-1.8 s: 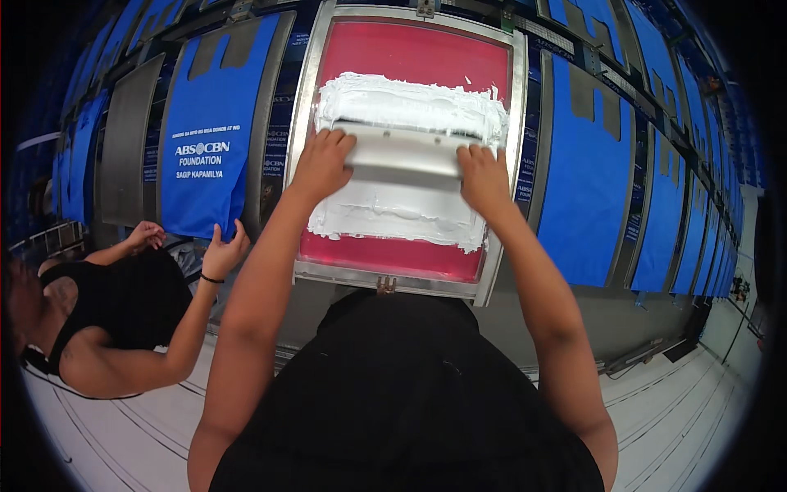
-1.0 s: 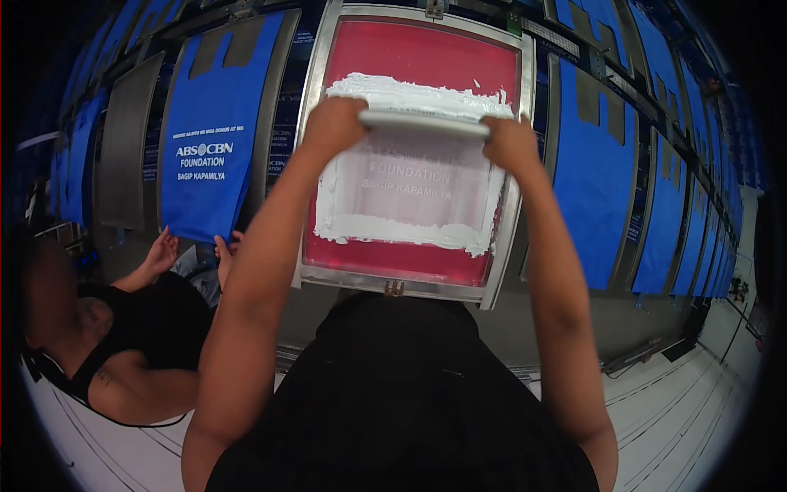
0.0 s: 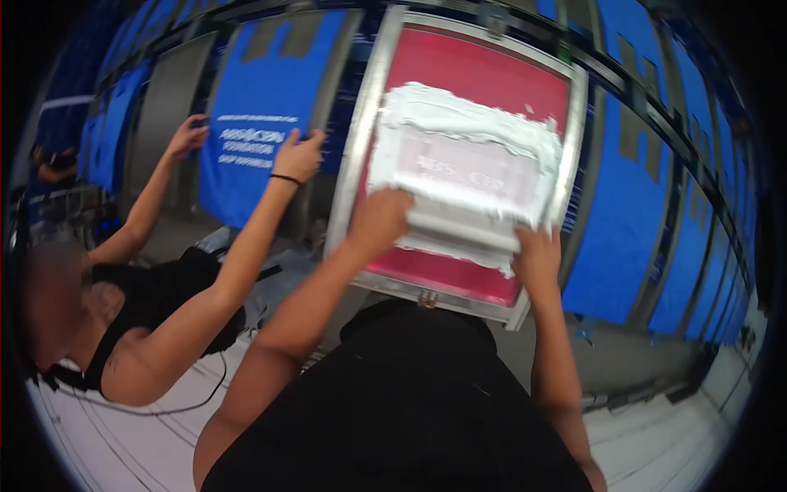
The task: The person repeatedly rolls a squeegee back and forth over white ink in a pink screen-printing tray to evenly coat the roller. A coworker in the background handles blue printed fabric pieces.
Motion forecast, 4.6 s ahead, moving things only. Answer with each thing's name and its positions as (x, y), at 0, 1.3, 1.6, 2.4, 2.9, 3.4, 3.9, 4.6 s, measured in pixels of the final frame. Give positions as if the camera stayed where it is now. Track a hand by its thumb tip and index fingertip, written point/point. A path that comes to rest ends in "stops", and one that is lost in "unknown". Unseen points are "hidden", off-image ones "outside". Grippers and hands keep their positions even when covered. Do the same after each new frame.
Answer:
metal-handled squeegee: (460, 230) (471, 166) (447, 266) (448, 260) (457, 217) (479, 115) (471, 87) (441, 252)
pink screen-printing frame: (464, 167) (464, 167) (464, 167) (464, 167) (464, 167) (464, 167) (458, 159) (459, 152)
left hand: (400, 216)/(407, 208) (409, 164)/(418, 150) (381, 265)/(392, 246) (386, 241)/(397, 227) (394, 202)/(398, 183) (425, 103)/(420, 84) (421, 309)/(413, 321) (425, 299)/(415, 315)
right hand: (522, 254)/(518, 231) (529, 196)/(522, 181) (513, 287)/(507, 271) (516, 273)/(506, 256) (527, 241)/(516, 219) (542, 145)/(534, 126) (536, 111)/(523, 91) (479, 277)/(470, 252)

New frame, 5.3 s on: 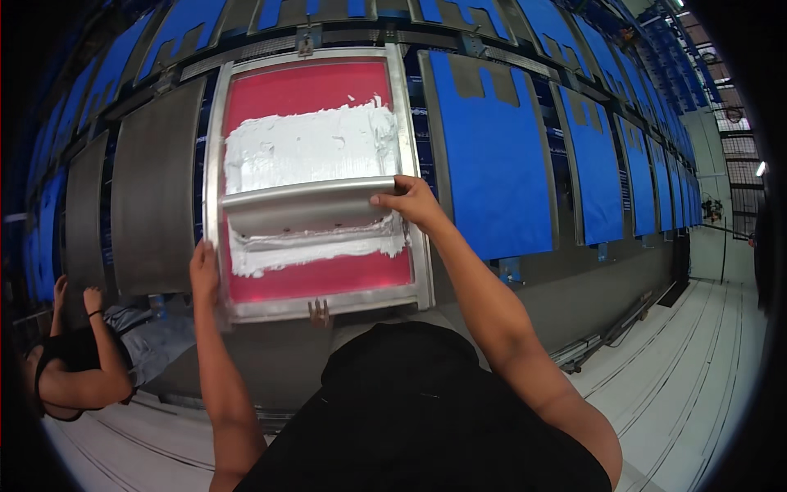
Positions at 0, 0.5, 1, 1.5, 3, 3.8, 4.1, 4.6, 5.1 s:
metal-handled squeegee: (312, 207) (504, 207) (498, 201) (498, 203) (509, 246) (503, 248) (493, 159) (495, 148) (494, 169)
pink screen-printing frame: (314, 182) (487, 179) (481, 186) (484, 184) (492, 180) stops
left hand: (208, 245)/(208, 241) (396, 226)/(383, 217) (399, 232)/(382, 226) (399, 226)/(385, 219) (462, 269)/(468, 246) (458, 254)/(463, 236) (455, 174)/(447, 158) (458, 157)/(451, 144) (452, 179)/(450, 167)
right hand: (377, 203)/(384, 197) (557, 215)/(553, 203) (553, 204)/(549, 193) (549, 206)/(545, 194) (554, 250)/(545, 237) (544, 244)/(534, 231) (540, 175)/(528, 161) (538, 162)/(526, 149) (538, 180)/(527, 166)

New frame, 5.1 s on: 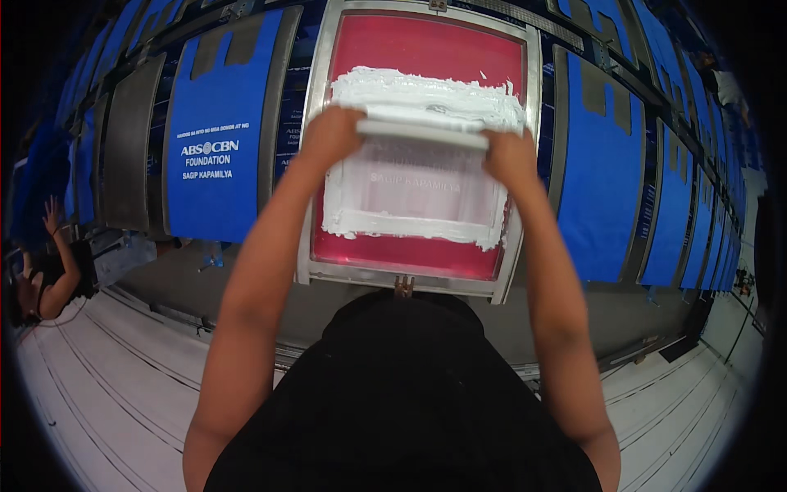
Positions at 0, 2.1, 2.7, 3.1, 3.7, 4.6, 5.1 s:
metal-handled squeegee: (423, 135) (413, 237) (427, 188) (579, 227) (595, 213) (617, 169) (599, 204)
pink screen-printing frame: (422, 149) (419, 145) (428, 161) (578, 195) (592, 195) (606, 186) (592, 200)
left hand: (359, 143)/(361, 129) (409, 288)/(402, 306) (287, 203)/(280, 192) (478, 222)/(460, 205) (518, 217)/(498, 203) (565, 214)/(550, 203) (535, 221)/(519, 202)
right hand: (493, 160)/(481, 139) (458, 253)/(451, 228) (498, 198)/(501, 189) (625, 248)/(625, 232) (637, 229)/(636, 214) (662, 212)/(655, 197) (644, 223)/(642, 211)

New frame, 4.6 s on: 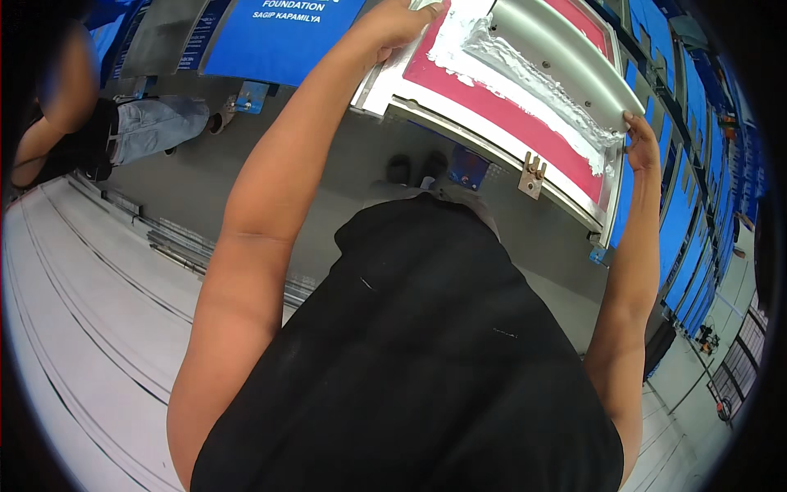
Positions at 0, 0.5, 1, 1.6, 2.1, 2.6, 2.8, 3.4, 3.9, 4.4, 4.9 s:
metal-handled squeegee: (563, 55) (540, 92) (519, 92) (516, 100) (515, 122) (541, 59) (529, 66) (521, 91) (507, 134) (512, 142) (513, 131)
pink screen-printing frame: (541, 55) (525, 74) (516, 70) (519, 73) stops
left hand: (441, 8)/(435, 17) (422, 45)/(413, 38) (401, 52)/(388, 48) (396, 53)/(387, 50) (433, 69)/(425, 47) (483, 34)/(494, 22) (473, 51)/(489, 36) (463, 72)/(478, 57) (446, 109)/(467, 90) (446, 112)/(466, 96) (445, 98)/(462, 82)
right hand: (627, 113)/(619, 105) (603, 129)/(602, 120) (581, 132)/(581, 124) (578, 136)/(578, 129) (573, 165)/(578, 149) (586, 110)/(584, 90) (571, 111)/(570, 94) (565, 138)/(564, 116) (555, 173)/(553, 149) (561, 174)/(557, 152) (569, 167)/(562, 144)

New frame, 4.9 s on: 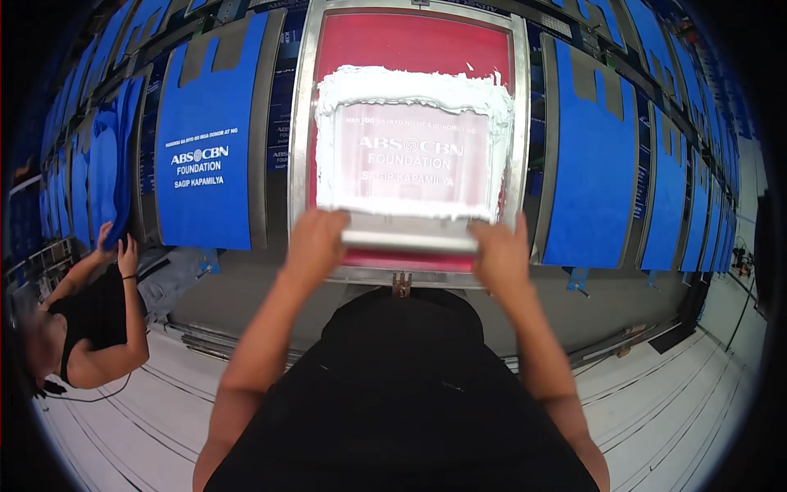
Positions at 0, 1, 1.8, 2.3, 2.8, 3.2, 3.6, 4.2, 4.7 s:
metal-handled squeegee: (409, 235) (412, 89) (405, 71) (404, 239) (404, 188) (516, 202) (577, 210) (573, 204) (565, 205)
pink screen-printing frame: (412, 145) (412, 145) (413, 141) (405, 138) (403, 148) (514, 162) (574, 182) (573, 191) (565, 182)
left hand: (336, 230)/(345, 208) (355, 105)/(347, 84) (408, 297)/(406, 313) (399, 285)/(398, 302) (275, 202)/(264, 197) (379, 213)/(363, 200) (489, 220)/(476, 204) (484, 207)/(468, 194) (490, 207)/(470, 193)
right hand: (487, 240)/(473, 216) (489, 111)/(474, 96) (466, 86)/(444, 63) (452, 255)/(444, 230) (476, 193)/(478, 182) (580, 222)/(578, 203) (623, 229)/(622, 216) (618, 224)/(616, 210) (610, 223)/(609, 210)

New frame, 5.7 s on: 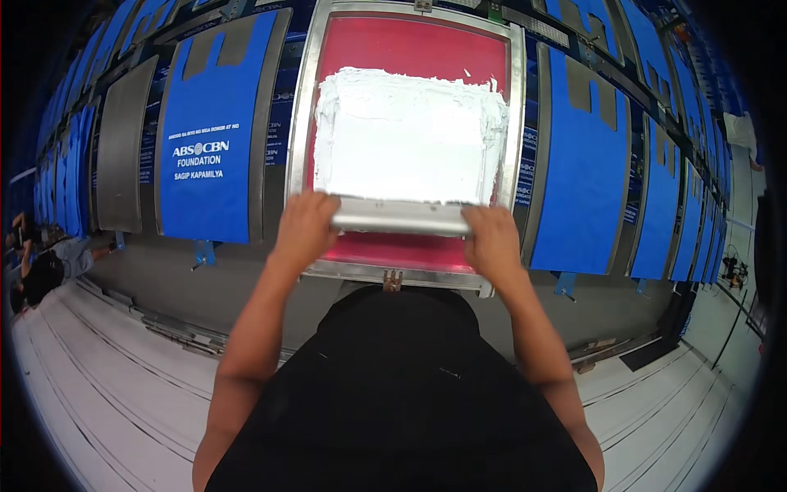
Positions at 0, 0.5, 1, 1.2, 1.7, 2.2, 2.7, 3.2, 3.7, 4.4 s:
metal-handled squeegee: (401, 216) (412, 124) (417, 112) (398, 234) (403, 166) (413, 107) (411, 129) (407, 72) (405, 88) (401, 214)
left hand: (330, 224)/(337, 200) (345, 139)/(345, 123) (356, 124)/(350, 107) (329, 227)/(336, 211) (337, 169)/(336, 152) (355, 121)/(348, 107) (350, 138)/(350, 119) (365, 242)/(351, 249) (403, 299)/(400, 314) (391, 285)/(380, 299)
right hand: (477, 228)/(467, 209) (485, 152)/(472, 131) (489, 141)/(475, 119) (477, 242)/(463, 219) (483, 185)/(467, 163) (484, 137)/(472, 116) (480, 156)/(470, 138) (488, 89)/(474, 71) (462, 110)/(442, 87) (476, 234)/(482, 211)

